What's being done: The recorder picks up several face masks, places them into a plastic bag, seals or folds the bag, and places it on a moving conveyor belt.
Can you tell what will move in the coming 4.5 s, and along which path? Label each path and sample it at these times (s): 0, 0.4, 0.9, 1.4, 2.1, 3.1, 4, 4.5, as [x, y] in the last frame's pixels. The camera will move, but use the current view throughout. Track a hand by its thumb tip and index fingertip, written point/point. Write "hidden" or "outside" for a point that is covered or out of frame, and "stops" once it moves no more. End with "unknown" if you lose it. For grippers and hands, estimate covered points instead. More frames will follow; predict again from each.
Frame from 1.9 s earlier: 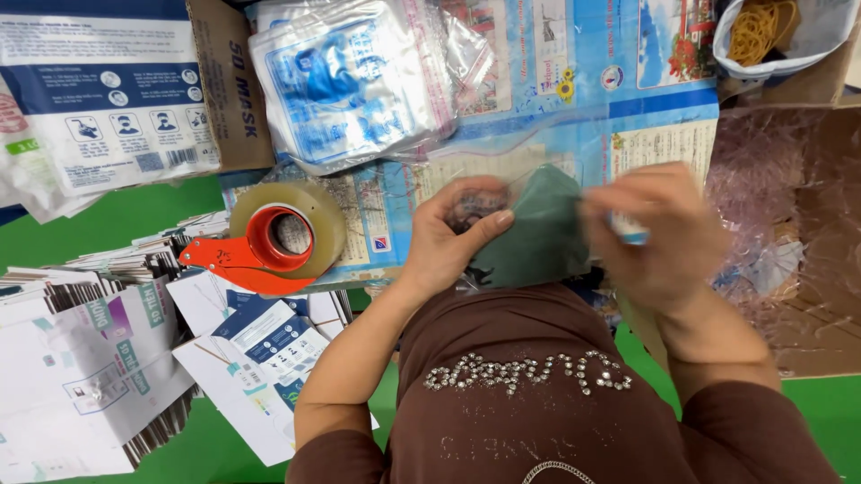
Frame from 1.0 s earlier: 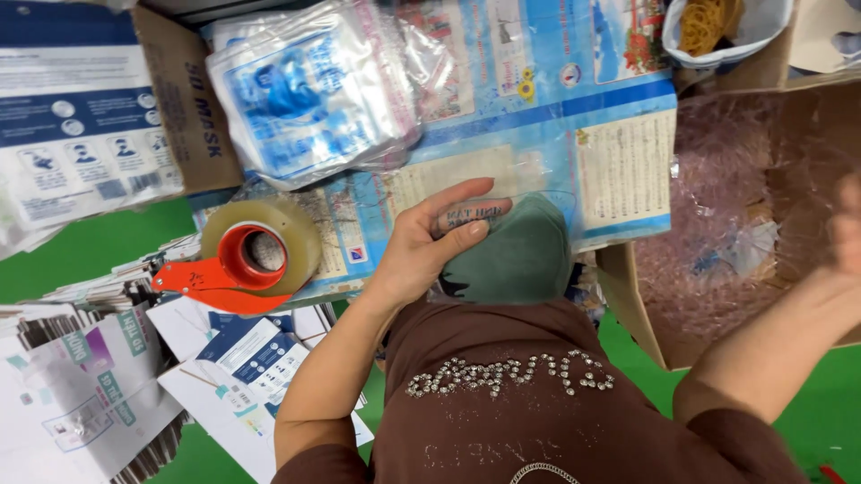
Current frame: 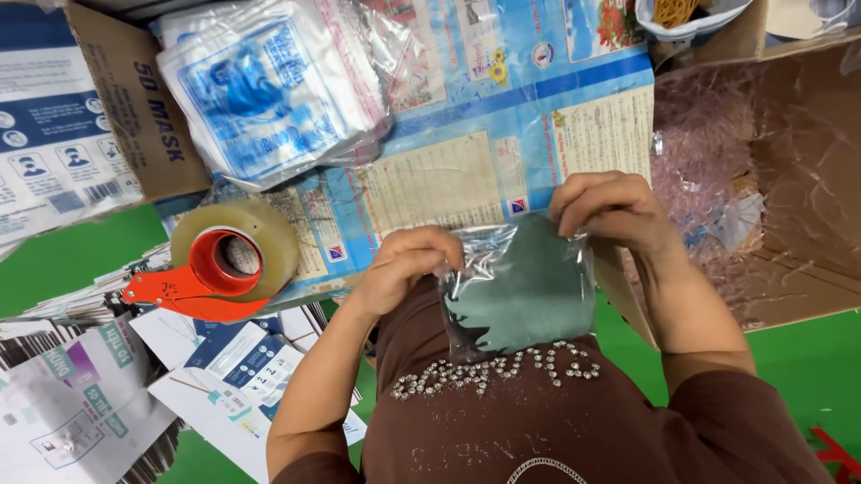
clear plastic bag of green masks: [519, 289] [509, 252] outside outside hidden hidden hidden hidden
stack of green face masks: hidden hidden hidden outside outside [472, 181] [457, 176] [476, 163]
left hand: [437, 260]/[456, 265] [443, 249]/[433, 243] [408, 137]/[413, 123] [489, 172]/[491, 162] [492, 178]/[496, 167] [437, 211]/[404, 128] [455, 222]/[446, 175] [466, 213]/[467, 182]
right hand: [586, 233]/[570, 233] [578, 171]/[584, 145] outside outside outside [481, 198]/[480, 157] [477, 188]/[476, 135] [491, 202]/[497, 141]

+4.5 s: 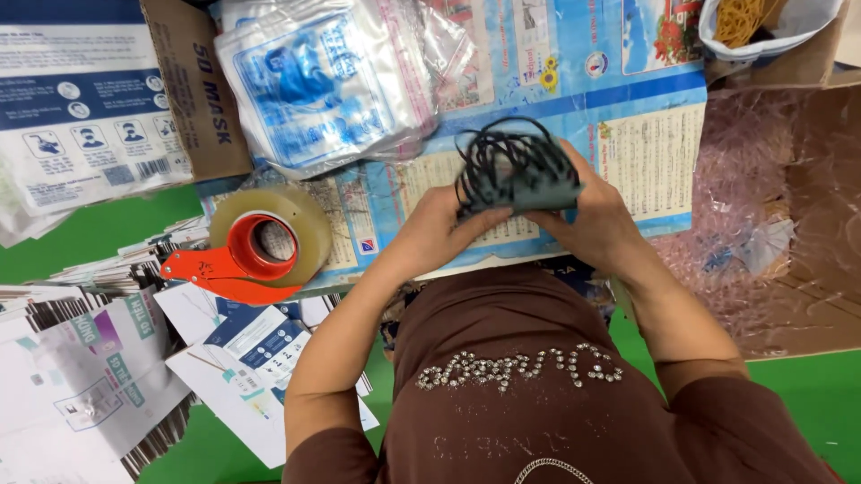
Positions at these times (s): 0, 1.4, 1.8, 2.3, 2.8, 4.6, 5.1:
stack of green face masks: [518, 177] [427, 57] [436, 68] [452, 186] [459, 276] [503, 251] [565, 271]
clear plastic bag: hidden [315, 93] [322, 96] [380, 202] [466, 252] [497, 237] [555, 258]
left hand: [502, 226]/[504, 194] [371, 77]/[357, 65] [341, 92]/[338, 90] [425, 211]/[403, 178] [490, 245]/[478, 201] [476, 212]/[489, 168] [508, 222]/[534, 197]
right hand: [526, 217]/[538, 156] [425, 94]/[434, 54] [440, 118]/[450, 84] [468, 205]/[463, 165] [505, 230]/[487, 208] unknown

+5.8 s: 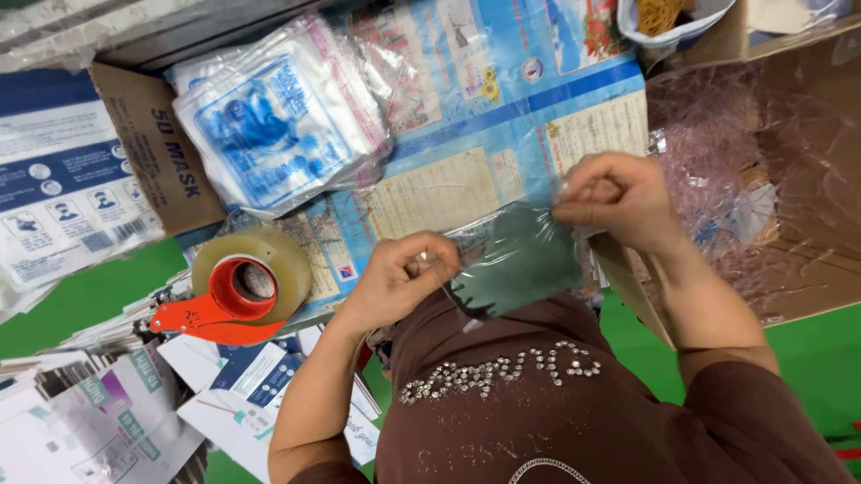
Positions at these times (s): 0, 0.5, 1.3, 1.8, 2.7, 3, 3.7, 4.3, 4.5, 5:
stack of green face masks: [518, 262] outside hidden hidden hidden hidden hidden hidden hidden hidden
clear plastic bag: [511, 262] outside hidden hidden hidden hidden hidden hidden hidden hidden
stack of green face masks: hidden hidden outside outside outside [440, 173] [443, 189] [449, 156] [460, 166] [448, 179]
left hand: [450, 273]/[451, 268] [347, 148]/[335, 121] [490, 180]/[495, 169] [491, 175]/[495, 166] [449, 172]/[396, 97] [439, 198]/[418, 153] [442, 214]/[409, 151] [441, 220]/[445, 197] [438, 218]/[436, 196] [441, 223]/[441, 215]
right hand: [561, 218]/[564, 199] [526, 86]/[523, 52] outside outside outside [482, 224]/[467, 128] [472, 206]/[459, 138] [485, 195]/[482, 158] [535, 147]/[531, 136] [477, 206]/[490, 151]

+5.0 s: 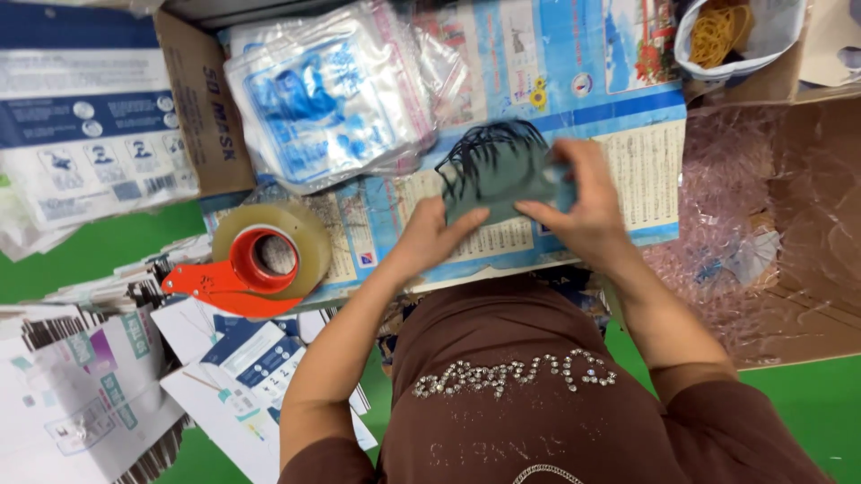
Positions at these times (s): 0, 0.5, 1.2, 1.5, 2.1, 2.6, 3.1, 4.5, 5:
stack of green face masks: [500, 175] [510, 224] [502, 189] [443, 60] [455, 106] [513, 220] [476, 266] [506, 274] [526, 248]
clear plastic bag: hidden hidden hidden [334, 98] [398, 123] [466, 226] [488, 247] [505, 251] [517, 235]
left hand: [483, 218]/[481, 210] [496, 227]/[501, 189] [443, 185]/[444, 161] [384, 83]/[369, 71] [426, 172]/[422, 157] [489, 243]/[481, 212] [501, 234]/[492, 209] [495, 240]/[479, 166] [493, 221]/[513, 200]
right hand: [523, 206]/[546, 153] [515, 212]/[520, 172] [504, 183]/[493, 143] [434, 97]/[438, 54] [466, 146]/[458, 124] [509, 245]/[495, 208] [510, 241]/[497, 224] [502, 170]/[500, 154] [763, 219]/[767, 228]

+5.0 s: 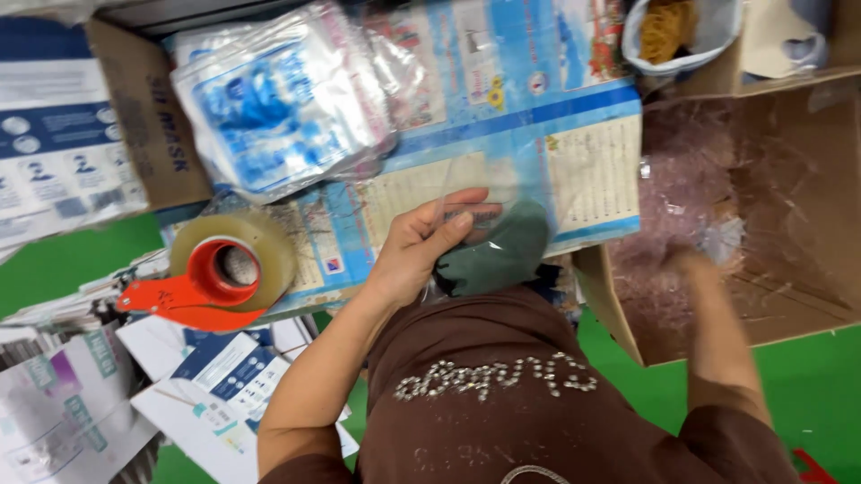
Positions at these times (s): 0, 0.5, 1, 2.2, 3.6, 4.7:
stack of green face masks: [498, 250] [523, 284] [519, 270] outside hidden hidden
clear plastic bag: [491, 235] [518, 273] [514, 270] outside hidden hidden
stack of green face masks: hidden hidden hidden outside [480, 205] [470, 218]
left hand: [466, 222]/[485, 200] [467, 238]/[490, 215] [452, 266]/[450, 261] [490, 186]/[494, 173] [460, 214]/[446, 158] [458, 262]/[450, 212]
right hand: [729, 203]/[733, 212] [560, 234]/[551, 213] [562, 237]/[566, 219] outside [484, 206]/[488, 141] [484, 236]/[482, 197]

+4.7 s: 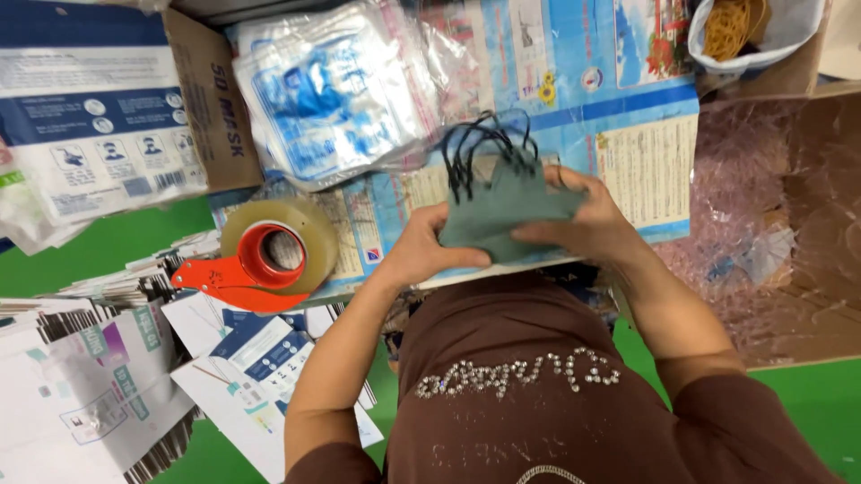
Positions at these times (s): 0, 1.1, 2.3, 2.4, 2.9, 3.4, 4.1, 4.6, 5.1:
stack of green face masks: [509, 204] [500, 215] [458, 87] [454, 111] [509, 222] [481, 258] [502, 232] [493, 268] [514, 247]
clear plastic bag: hidden hidden [328, 106] [374, 137] [458, 218] [499, 229] [509, 207] [506, 241] [510, 226]
left hand: [489, 251]/[483, 201] [479, 228]/[495, 182] [389, 130]/[386, 114] [417, 162]/[416, 144] [482, 232]/[471, 200] [509, 242]/[494, 218] [490, 219]/[486, 203] [502, 239]/[491, 153] [492, 220]/[501, 174]
right hand: [516, 226]/[517, 187] [512, 201]/[507, 155] [454, 120]/[458, 92] [457, 141]/[457, 116] [499, 234]/[490, 201] [530, 221]/[525, 200] [584, 170]/[597, 151] [507, 169]/[503, 145] outside

